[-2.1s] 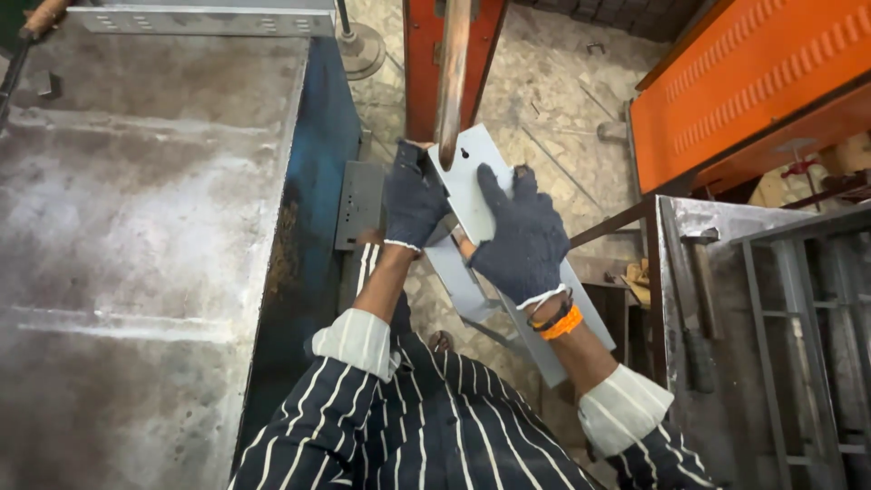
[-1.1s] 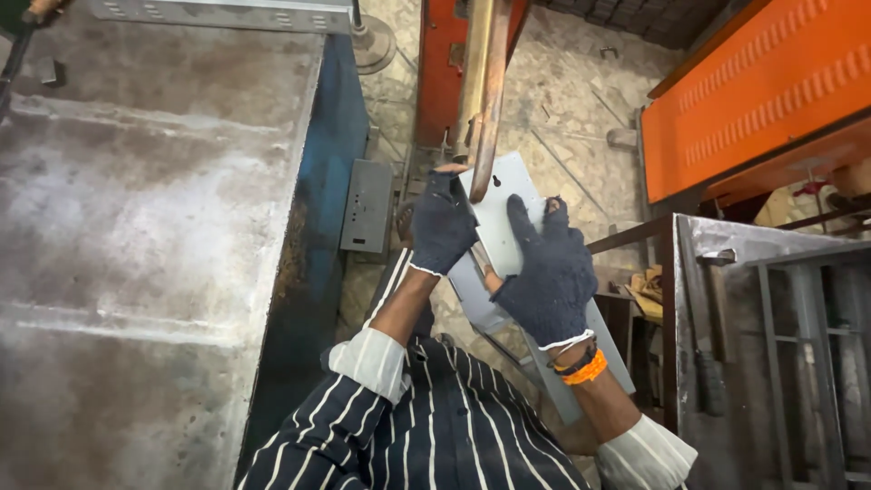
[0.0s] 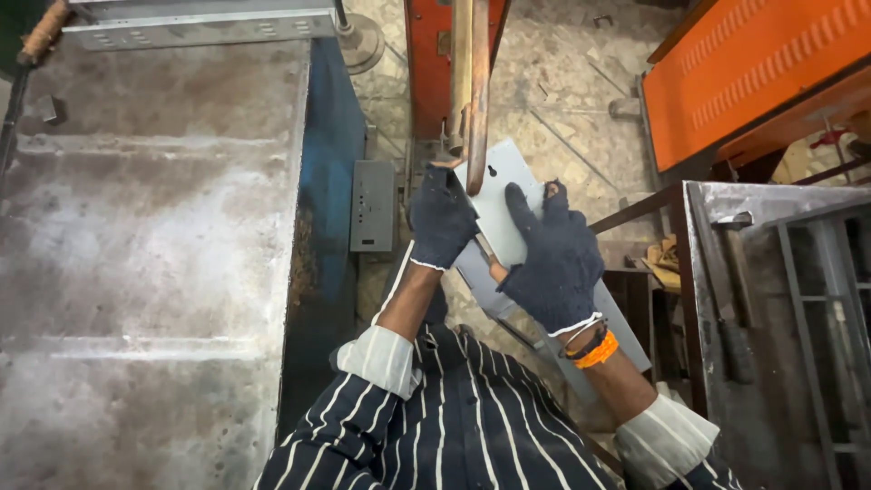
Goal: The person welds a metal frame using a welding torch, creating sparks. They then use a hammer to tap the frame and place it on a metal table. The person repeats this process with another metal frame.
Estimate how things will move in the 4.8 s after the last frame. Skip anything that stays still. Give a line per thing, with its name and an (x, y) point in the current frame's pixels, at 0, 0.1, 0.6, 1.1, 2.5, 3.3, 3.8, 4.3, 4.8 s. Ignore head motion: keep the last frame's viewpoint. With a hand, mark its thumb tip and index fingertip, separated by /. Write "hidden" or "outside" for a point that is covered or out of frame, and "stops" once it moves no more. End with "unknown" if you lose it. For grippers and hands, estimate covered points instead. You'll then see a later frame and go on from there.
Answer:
grey sheet-metal frame with keyhole end plates: (533, 272) (535, 272) (535, 265) (528, 257) (580, 231) (563, 244) (524, 273) (508, 282) (569, 257)
left hand: (454, 182)/(458, 163) (454, 183)/(458, 161) (459, 187)/(457, 160) (451, 165)/(454, 148) (505, 219)/(456, 178) (499, 223)/(445, 154) (484, 223)/(467, 152) (486, 228)/(478, 145) (506, 222)/(471, 166)
right hand: (494, 262)/(512, 185) (494, 266)/(511, 184) (492, 256)/(510, 182) (486, 246)/(510, 170) (536, 249)/(518, 180) (521, 251)/(516, 182) (498, 266)/(518, 187) (487, 254)/(548, 178) (513, 247)/(522, 176)

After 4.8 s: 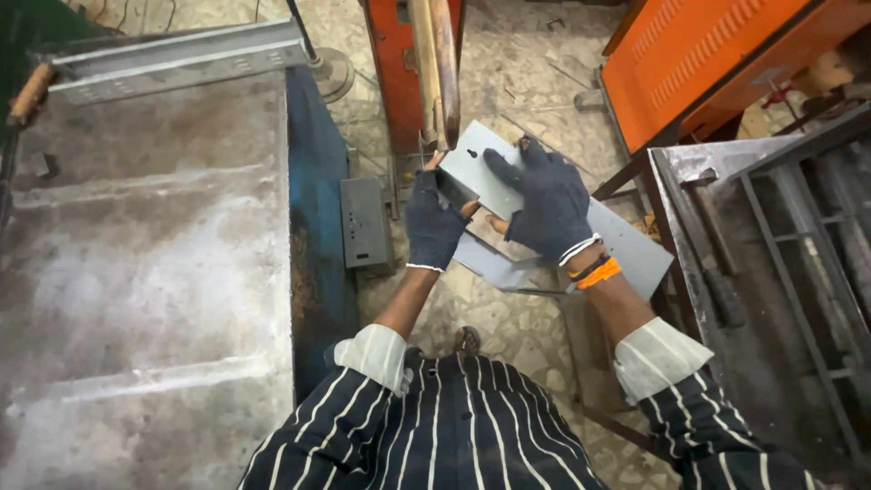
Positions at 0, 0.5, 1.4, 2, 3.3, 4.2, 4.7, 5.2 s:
grey sheet-metal frame with keyhole end plates: (544, 220) (543, 201) (551, 213) (525, 235) (561, 310) (553, 264) (581, 260) (568, 258)
hammer with wooden handle: (713, 215) (713, 215) (713, 215) (713, 215) (713, 215) (720, 217) (734, 206) (853, 231)
small flat metal strip: hidden hidden hidden hidden (497, 215) (580, 204) (571, 191) (566, 184)
left hand: (482, 200)/(441, 153) (477, 197)/(428, 143) (468, 192)/(432, 158) (477, 198)/(426, 124) (473, 222)/(469, 242) (567, 220)/(555, 228) (562, 205)/(554, 212) (555, 200)/(546, 215)
right hand: (491, 220)/(487, 151) (497, 210)/(482, 146) (488, 212)/(487, 157) (489, 227)/(496, 157) (604, 367)/(680, 286) (720, 238)/(738, 222) (714, 215)/(715, 231) (829, 233)/(824, 220)

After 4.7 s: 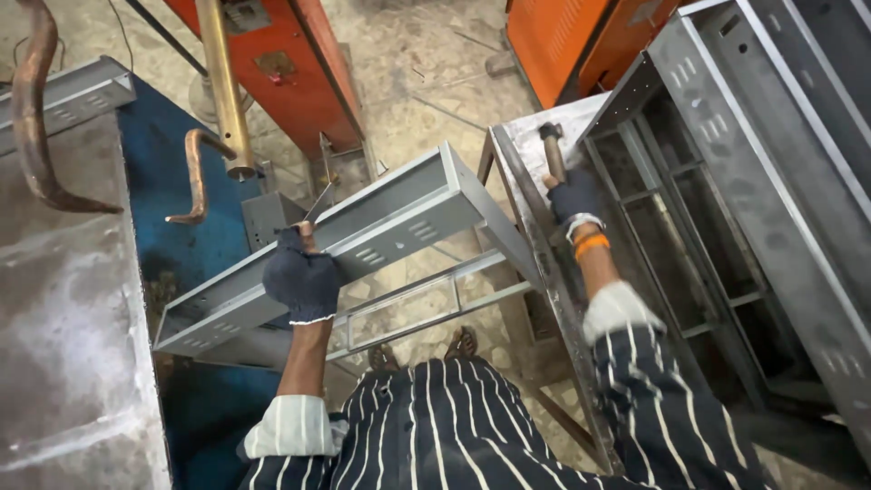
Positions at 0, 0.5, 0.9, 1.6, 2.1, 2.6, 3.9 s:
grey sheet-metal frame with keyhole end plates: (347, 272) (342, 269) (340, 270) (346, 272) (312, 301) (309, 295) (182, 332)
hammer with wooden handle: (557, 166) (545, 204) (513, 230) (530, 213) (543, 167) stops
small flat metal strip: (317, 204) (318, 195) (319, 197) (321, 206) (303, 239) (330, 229) hidden
left hand: (303, 223)/(307, 229) (307, 215)/(308, 232) (308, 218)/(310, 221) (309, 223)/(310, 240) (290, 260)/(292, 271) (319, 254)/(314, 258) outside
right hand: (542, 179)/(551, 193) (530, 210)/(537, 194) (498, 236)/(514, 211) (512, 226)/(528, 203) (535, 180)/(551, 157) (343, 292)/(354, 286) (282, 309)/(299, 302)

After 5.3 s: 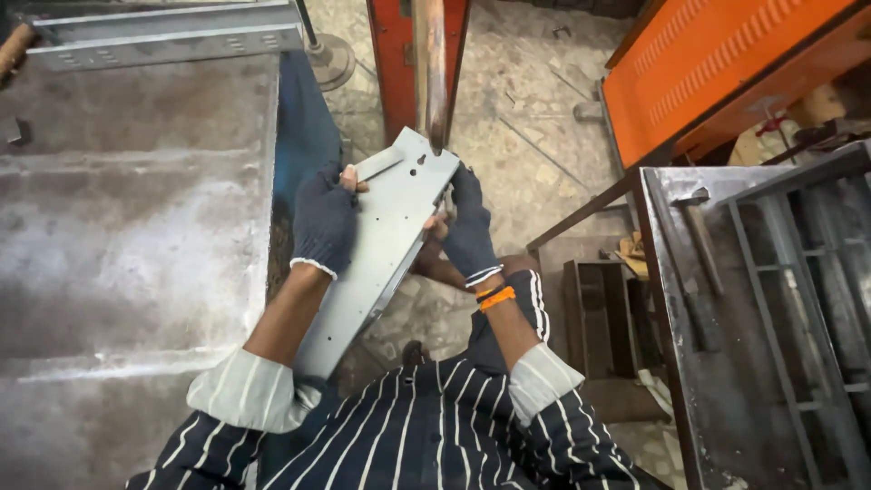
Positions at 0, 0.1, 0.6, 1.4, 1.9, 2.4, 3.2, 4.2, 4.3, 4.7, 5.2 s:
small flat metal strip: (378, 163) (376, 153) (373, 156) (439, 162) (479, 166) (467, 153) (460, 172) (466, 186) (468, 185) (467, 184) hidden
left hand: (351, 164)/(360, 186) (350, 157)/(359, 180) (347, 160)/(358, 186) (386, 219)/(374, 168) (391, 195)/(390, 188) (396, 192)/(385, 185) (374, 176)/(378, 183) (390, 195)/(366, 183) (389, 197)/(372, 200) stops
right hand: (419, 216)/(457, 162) (415, 210)/(453, 161) (424, 204)/(464, 144) (439, 211)/(436, 211) (480, 166)/(476, 156) (463, 150)/(454, 137) (452, 173)/(449, 157) (452, 187)/(451, 170) (452, 184)/(450, 169) (456, 186)/(453, 172) (423, 217)/(458, 165)

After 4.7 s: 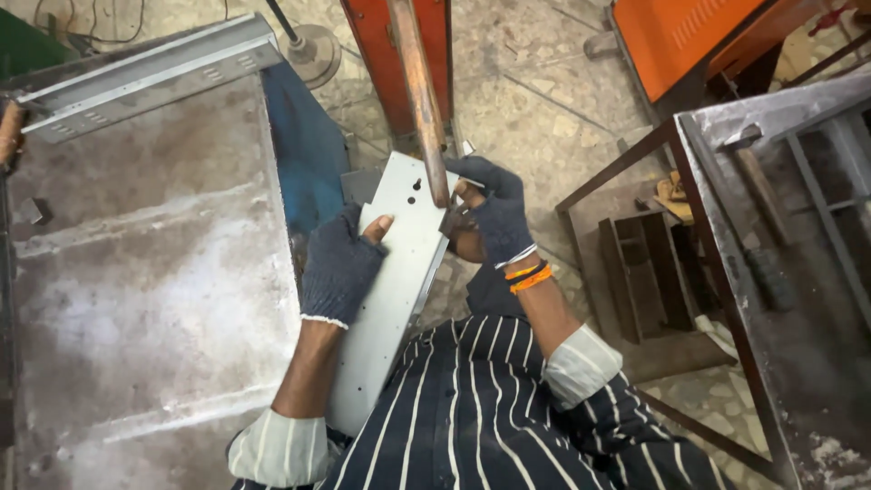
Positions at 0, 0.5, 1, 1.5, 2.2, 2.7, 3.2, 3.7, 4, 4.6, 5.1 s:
grey sheet-metal frame with keyhole end plates: (388, 289) (392, 286) (392, 289) (393, 287) (393, 286) (392, 280) (397, 288) (407, 290) (409, 289) (421, 310) (412, 289)
hammer with wooden handle: (758, 177) (758, 177) (758, 177) (758, 177) (758, 177) (758, 177) (758, 177) (758, 177) (759, 184) (754, 158) (533, 220)
small flat metal strip: (470, 181) hidden hidden hidden hidden hidden (464, 191) (680, 201) (682, 190) hidden hidden
left hand: (389, 219)/(368, 220) (388, 214)/(367, 215) (392, 215)/(368, 220) (394, 212)/(371, 215) (394, 212)/(374, 213) (395, 204)/(372, 212) (392, 211)/(372, 214) (380, 227)/(368, 228) (378, 238)/(361, 234) (382, 237)/(375, 253) (384, 221)/(383, 230)
right hand: (458, 187)/(453, 172) (428, 229)/(455, 165) (421, 222)/(454, 168) (424, 217)/(457, 170) (429, 221)/(461, 169) (445, 212)/(457, 153) (469, 186)/(472, 169) (684, 214)/(676, 216) (688, 211)/(700, 208) (710, 171)/(731, 168) (494, 217)/(496, 210)

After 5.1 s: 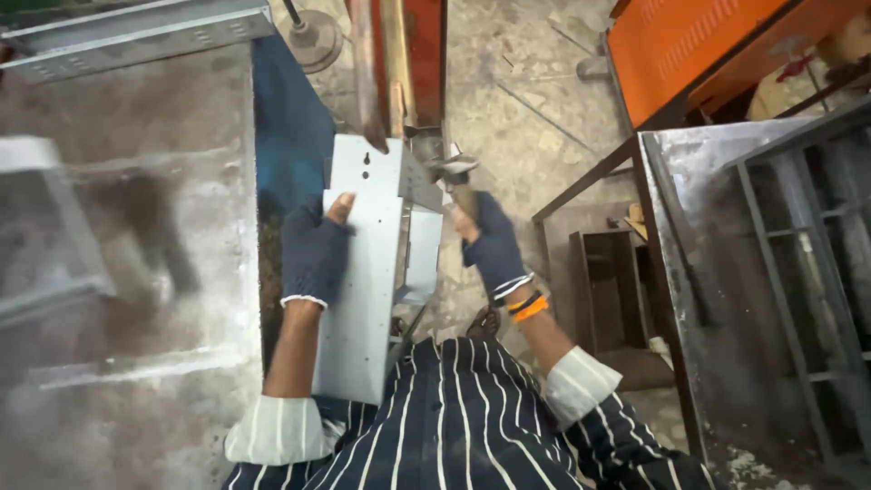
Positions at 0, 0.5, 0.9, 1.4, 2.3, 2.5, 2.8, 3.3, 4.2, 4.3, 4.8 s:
grey sheet-metal frame with keyhole end plates: (370, 269) (354, 268) (347, 263) (352, 267) (349, 267) (349, 271) (348, 267) (346, 265) (330, 282) (331, 284) (324, 265)
hammer with wooden handle: (467, 207) (420, 223) (421, 235) (387, 242) (412, 233) (412, 235) (417, 231) (439, 201) (686, 216) (690, 217) (680, 194)
left hand: (349, 199)/(349, 209) (359, 209)/(354, 198) (355, 206)/(345, 195) (357, 204)/(347, 195) (357, 207)/(340, 194) (356, 207)/(343, 194) (354, 207)/(344, 196) (357, 204)/(341, 197) (342, 219)/(322, 210) (337, 220)/(318, 212) (328, 207)/(314, 213)
right hand: (462, 210)/(466, 204) (438, 217)/(434, 222) (441, 223)/(430, 228) (403, 232)/(404, 221) (418, 229)/(412, 230) (420, 230)/(415, 227) (420, 224)/(415, 226) (444, 188)/(432, 198) (667, 224)/(674, 225) (670, 232)/(687, 231) (647, 197)/(663, 172)

